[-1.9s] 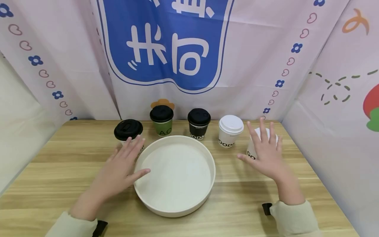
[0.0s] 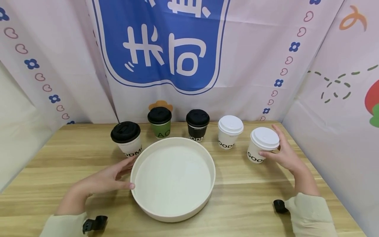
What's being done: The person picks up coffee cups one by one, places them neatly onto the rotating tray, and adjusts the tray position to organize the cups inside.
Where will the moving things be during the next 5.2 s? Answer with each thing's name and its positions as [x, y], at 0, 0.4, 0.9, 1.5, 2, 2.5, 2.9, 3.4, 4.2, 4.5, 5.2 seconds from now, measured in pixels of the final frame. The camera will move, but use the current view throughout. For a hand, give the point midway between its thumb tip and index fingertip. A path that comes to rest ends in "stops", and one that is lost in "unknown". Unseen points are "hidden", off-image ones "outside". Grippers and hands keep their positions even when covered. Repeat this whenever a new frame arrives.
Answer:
white coffee cup with white lid: [262, 145] [261, 145] [260, 145] [258, 144] [254, 144] [243, 146] [232, 146] [218, 150] [194, 163] [188, 169] [179, 182]
right hand: [262, 138] [258, 139] [257, 140] [254, 139] [250, 139] [240, 142] [229, 142] [214, 145] [190, 159] [185, 165] [175, 177]

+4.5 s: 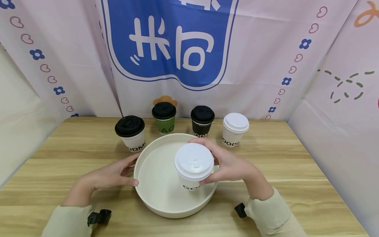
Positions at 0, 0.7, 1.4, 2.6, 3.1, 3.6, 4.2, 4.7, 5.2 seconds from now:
white coffee cup with white lid: [194, 166] [184, 178] [178, 185] [176, 188] stops
right hand: [190, 162] [179, 174] [174, 182] [171, 186] [171, 186] [181, 177] [207, 151] [237, 124] [246, 115]

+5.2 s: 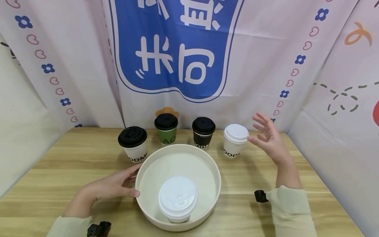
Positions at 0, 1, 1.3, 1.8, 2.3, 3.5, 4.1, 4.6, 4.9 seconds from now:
white coffee cup with white lid: [178, 199] [178, 199] [178, 199] [178, 199] [178, 199] [178, 199] [177, 199] [172, 199] [170, 199]
white coffee cup with white lid: [235, 141] [235, 140] [235, 141] [236, 141] [236, 142] [240, 144] [241, 150] [238, 152] [236, 153]
right hand: [246, 125] [233, 133] [233, 134] [233, 134] [234, 135] [237, 138] [239, 144] [236, 146] [234, 147]

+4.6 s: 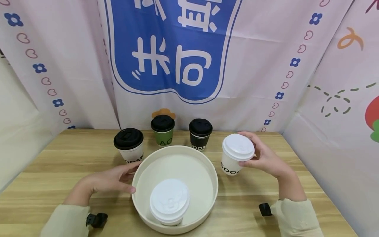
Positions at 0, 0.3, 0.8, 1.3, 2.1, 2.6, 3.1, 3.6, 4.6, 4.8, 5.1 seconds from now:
white coffee cup with white lid: [169, 201] [167, 201] [165, 201] [166, 200] [166, 200] [164, 200] [161, 200] [156, 198] stops
white coffee cup with white lid: [236, 154] [234, 155] [233, 156] [233, 155] [234, 154] [234, 155] [234, 154] [235, 154] [232, 155] [231, 154] [228, 154]
left hand: [136, 173] [136, 171] [136, 170] [130, 183] [139, 193] [138, 194] [136, 191] [136, 186] [137, 182] [136, 182] unknown
right hand: [234, 148] [231, 149] [230, 149] [230, 149] [231, 148] [231, 148] [231, 148] [232, 148] [230, 149] [229, 149] [226, 149]

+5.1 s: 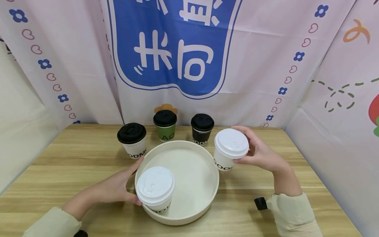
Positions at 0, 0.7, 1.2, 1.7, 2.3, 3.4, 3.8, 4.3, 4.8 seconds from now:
white coffee cup with white lid: [229, 149] [217, 157] [207, 167] [199, 177] [194, 188] [194, 190] stops
right hand: [227, 144] [214, 152] [204, 161] [195, 171] [190, 181] [191, 186] [200, 178] [220, 155] [229, 139]

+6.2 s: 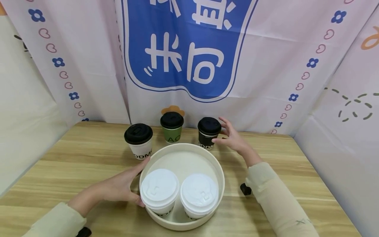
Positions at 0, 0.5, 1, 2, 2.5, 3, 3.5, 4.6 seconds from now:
black coffee cup with black lid: [208, 133] [208, 133] [209, 133] [235, 140] [249, 152] [246, 155] stops
left hand: [144, 176] [144, 176] [145, 176] [145, 176] [145, 176] [145, 175] [140, 184] [145, 193]
right hand: [211, 127] [206, 127] [205, 127] [231, 134] [243, 147] [241, 150] stops

